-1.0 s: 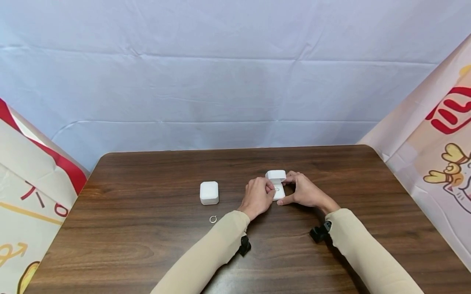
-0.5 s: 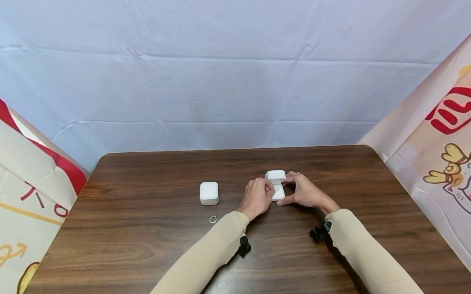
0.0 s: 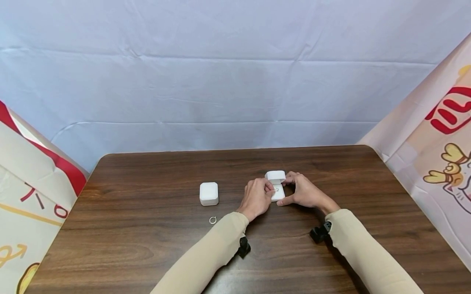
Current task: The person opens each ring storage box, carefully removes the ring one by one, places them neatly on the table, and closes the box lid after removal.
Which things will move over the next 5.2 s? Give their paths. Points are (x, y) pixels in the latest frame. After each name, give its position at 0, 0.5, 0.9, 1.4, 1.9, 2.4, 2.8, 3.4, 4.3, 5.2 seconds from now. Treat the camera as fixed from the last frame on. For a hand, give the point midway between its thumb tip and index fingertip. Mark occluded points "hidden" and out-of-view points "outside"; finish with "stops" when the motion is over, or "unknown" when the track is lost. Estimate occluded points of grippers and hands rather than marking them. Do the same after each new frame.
silver ring: (276, 189) (276, 189) (277, 190) (277, 190) (277, 190) (278, 196) (276, 209) (275, 220) stops
left hand: (279, 191) (279, 191) (280, 191) (279, 191) (278, 191) (281, 197) (281, 212) (278, 222) (277, 221) (276, 193)

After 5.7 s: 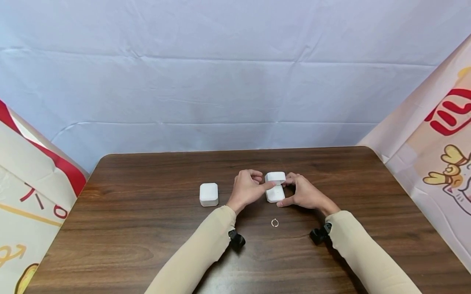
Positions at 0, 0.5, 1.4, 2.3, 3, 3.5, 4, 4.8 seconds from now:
left hand: (274, 178) (275, 174) (280, 180) (282, 184) (281, 188) stops

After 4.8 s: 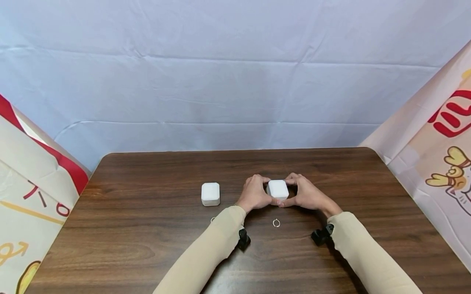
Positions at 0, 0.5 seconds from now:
left hand: (283, 192) (275, 187)

